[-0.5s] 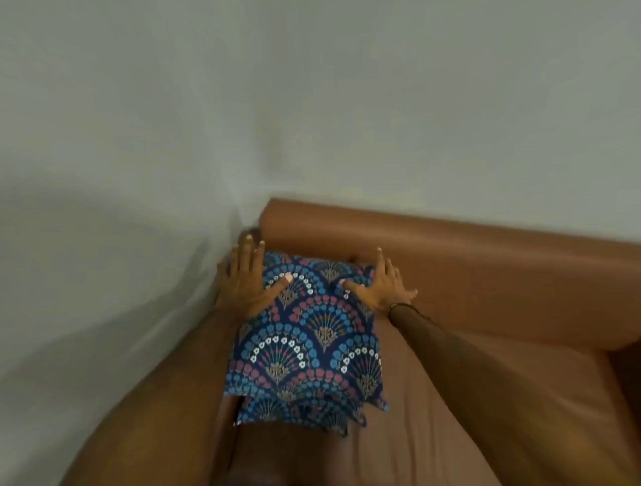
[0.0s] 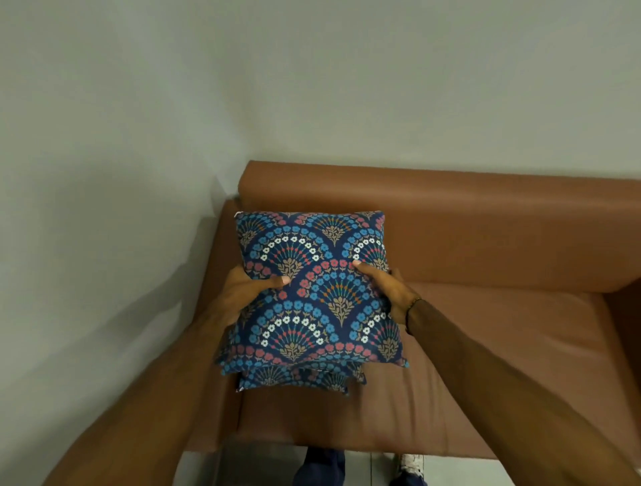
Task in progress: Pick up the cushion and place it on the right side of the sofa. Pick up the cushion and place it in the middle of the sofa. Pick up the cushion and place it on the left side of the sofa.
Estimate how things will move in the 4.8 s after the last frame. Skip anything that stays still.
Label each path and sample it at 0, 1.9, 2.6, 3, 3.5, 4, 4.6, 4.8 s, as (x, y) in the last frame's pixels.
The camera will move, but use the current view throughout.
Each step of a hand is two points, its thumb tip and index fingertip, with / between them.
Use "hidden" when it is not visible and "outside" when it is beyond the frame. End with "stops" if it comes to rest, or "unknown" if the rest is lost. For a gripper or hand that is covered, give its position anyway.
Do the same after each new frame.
blue fan-patterned cushion: (312, 289) (558, 277) stops
blue fan-patterned cushion: (339, 370) (332, 304) (402, 270) (448, 274) (460, 279) stops
blue fan-patterned cushion: (285, 379) (285, 379) (285, 379) (285, 379) (307, 332) (320, 272) (286, 267) (258, 263)
left hand: (296, 281)/(269, 265) (337, 266)/(311, 251) (388, 273)/(367, 255) (416, 289)/(408, 275) (321, 298)/(283, 285) (294, 282)/(259, 260) (300, 292)/(267, 291) (353, 302)/(327, 296)
right hand: (357, 263)/(377, 266) (385, 288)/(391, 285) (450, 285)/(455, 264) (475, 293)/(480, 290) (353, 311)/(359, 315) (323, 294)/(336, 272) (329, 299)/(343, 277) (385, 325)/(389, 311)

